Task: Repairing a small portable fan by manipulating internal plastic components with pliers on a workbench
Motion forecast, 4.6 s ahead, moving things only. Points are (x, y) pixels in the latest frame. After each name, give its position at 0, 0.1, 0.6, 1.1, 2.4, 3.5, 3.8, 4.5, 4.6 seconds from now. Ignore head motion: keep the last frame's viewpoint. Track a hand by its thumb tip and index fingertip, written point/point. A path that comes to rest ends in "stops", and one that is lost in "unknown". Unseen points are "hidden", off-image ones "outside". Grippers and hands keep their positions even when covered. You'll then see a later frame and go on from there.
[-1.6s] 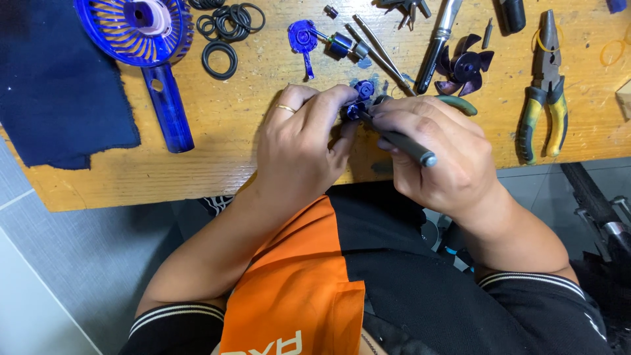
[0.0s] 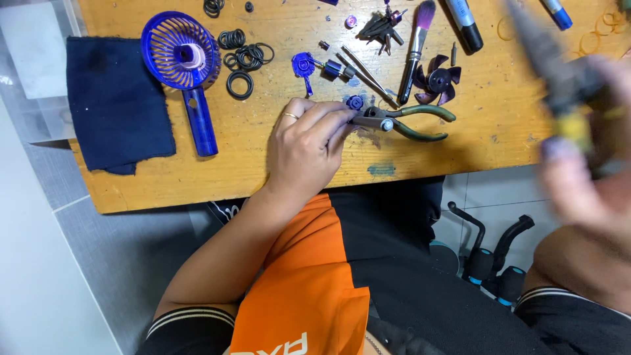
yellow-handled needle-nose pliers: (564, 91) (463, 124) (492, 93) (509, 90) (478, 80) (454, 139) (513, 83) (506, 60) (506, 60)
gray metal punch rod: (369, 121) (367, 122) (367, 122) (369, 123) (379, 125) (367, 118) (366, 118) (384, 120) (425, 104)
right hand: (552, 132)/(577, 82) (474, 170)/(511, 90) (488, 142)/(529, 72) (497, 120)/(534, 77) (367, 125)/(373, 113) (455, 185)/(510, 110) (504, 130)/(547, 79) (376, 123)/(370, 104) (411, 104)/(402, 96)

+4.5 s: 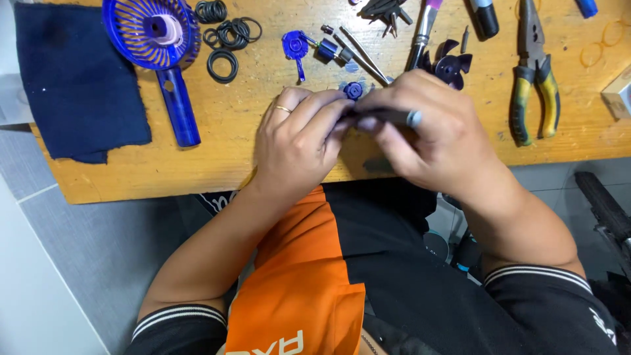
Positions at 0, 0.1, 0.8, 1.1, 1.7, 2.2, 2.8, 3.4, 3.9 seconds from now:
yellow-handled needle-nose pliers: (533, 67) (533, 67) (533, 67) (533, 67) (611, 50) hidden hidden hidden hidden
gray metal punch rod: (383, 115) (428, 98) (524, 73) (515, 65) outside stops
small blue motor housing: hidden (344, 117) (332, 119) (336, 116) (356, 31) outside outside outside (347, 13)
left hand: (345, 117)/(349, 103) (350, 117)/(347, 101) (314, 114)/(331, 114) (318, 114)/(319, 115) (340, 31)/(348, 28) outside outside (322, 14)/outside (321, 24)/outside
right hand: (374, 120)/(368, 98) (415, 102)/(404, 91) (522, 69)/(521, 56) (507, 84)/(500, 62) (541, 85)/(560, 88) outside/(498, 7) outside/(433, 59) (410, 65)/(428, 43) (404, 72)/(434, 52)

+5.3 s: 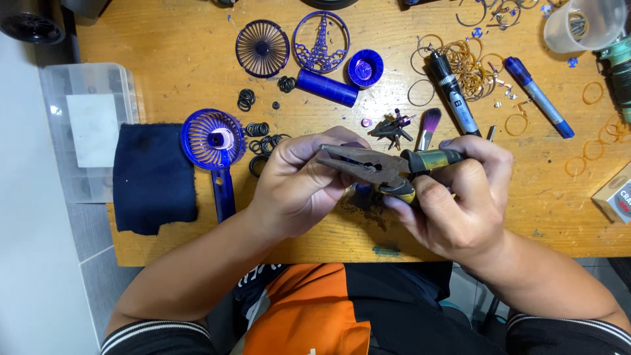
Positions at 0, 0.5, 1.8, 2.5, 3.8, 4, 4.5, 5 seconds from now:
yellow-handled needle-nose pliers: (397, 171) (397, 171) (390, 157) (393, 161) (398, 157) (399, 163) (403, 148) (400, 153)
left hand: (334, 162)/(354, 147) (339, 158)/(358, 148) (335, 144)/(344, 136) (334, 147)/(343, 134) (339, 147)/(349, 131) (340, 151)/(351, 136) (339, 149)/(348, 130) (339, 145)/(345, 132)
right hand: (390, 203)/(423, 183) (384, 196)/(421, 189) (379, 186)/(420, 193) (381, 188)/(419, 187) (388, 182)/(429, 182) (386, 186)/(428, 188) (391, 178)/(431, 179) (389, 183)/(436, 191)

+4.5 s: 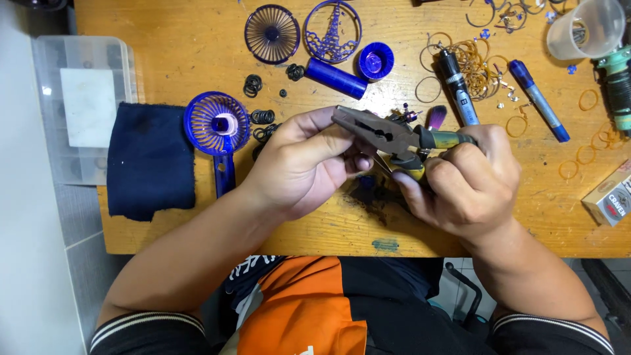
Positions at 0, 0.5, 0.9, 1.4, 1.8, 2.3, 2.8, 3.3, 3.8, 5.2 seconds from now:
yellow-handled needle-nose pliers: (412, 144) (410, 149) (408, 138) (412, 146) (403, 134) (407, 141) (411, 127) (390, 135) (401, 136) (412, 140)
small blue motor housing: hidden hidden (361, 129) hidden hidden hidden (366, 108) (353, 113) (355, 119) hidden
left hand: (351, 142)/(361, 122) (350, 138)/(356, 125) (346, 135)/(358, 123) (349, 139)/(368, 125) (352, 127)/(370, 112) (345, 137)/(355, 121) (359, 127)/(375, 104) (354, 124)/(361, 112) (352, 129)/(363, 124) (348, 137)/(366, 125)
right hand: (400, 173)/(438, 176) (398, 178)/(443, 188) (403, 165)/(445, 168) (403, 175)/(452, 185) (398, 173)/(428, 169) (396, 168)/(442, 176) (406, 167)/(433, 181) (392, 169)/(406, 179) (398, 178)/(422, 179) (403, 174)/(445, 169)

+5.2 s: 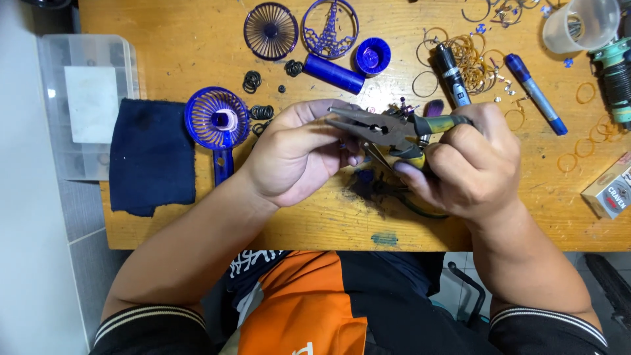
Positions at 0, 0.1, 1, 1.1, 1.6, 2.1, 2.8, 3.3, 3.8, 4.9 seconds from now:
yellow-handled needle-nose pliers: (408, 133) (407, 133) (408, 139) (442, 124) (549, 179) (524, 163) stops
small blue motor housing: hidden hidden (357, 137) (356, 133) (365, 147) (386, 149) (385, 147) (382, 147) (387, 144) (380, 139)
left hand: (344, 130)/(362, 118) (345, 131)/(362, 119) (348, 120)/(358, 134) (348, 121)/(352, 137) (359, 132)/(360, 143) (382, 150)/(385, 135) (382, 144)/(376, 141) (375, 134)/(376, 146) (380, 148)/(385, 150) (371, 138)/(381, 136)
right hand: (399, 167)/(441, 162) (398, 166)/(443, 165) (412, 172)/(444, 160) (454, 158)/(472, 152) (542, 194)/(550, 227) (474, 179)/(500, 160) (383, 156)/(387, 128) (384, 162)/(383, 126) (389, 161)/(387, 127) (449, 154)/(471, 132)

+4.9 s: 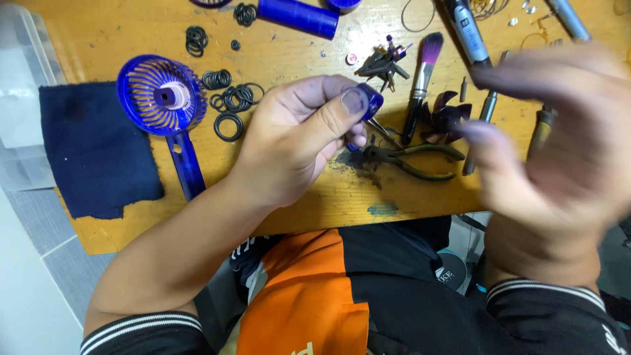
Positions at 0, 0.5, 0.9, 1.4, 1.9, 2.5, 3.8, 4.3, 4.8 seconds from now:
yellow-handled needle-nose pliers: (546, 114) (556, 109) (623, 113) (421, 123) (417, 127) (414, 127) (430, 133) (374, 138) (390, 98)
small blue motor housing: (368, 102) (365, 96) (361, 98) (370, 100) (368, 113) (367, 114) (364, 91) (336, 74) (343, 65)
left hand: (356, 103)/(369, 97) (352, 98)/(360, 96) (345, 91)/(359, 100) (347, 119)/(355, 97) (347, 118)/(348, 95) (351, 115)/(369, 104) (339, 97)/(346, 89) (316, 60)/(326, 72) (314, 74)/(322, 64)
right hand: (460, 113)/(489, 78) (523, 147)/(567, 145) (601, 156)/(611, 155) (422, 181)/(455, 156) (413, 178)/(447, 158) (408, 176)/(445, 151) (444, 174)/(480, 164) (386, 175)/(430, 141) (391, 143)/(433, 114)

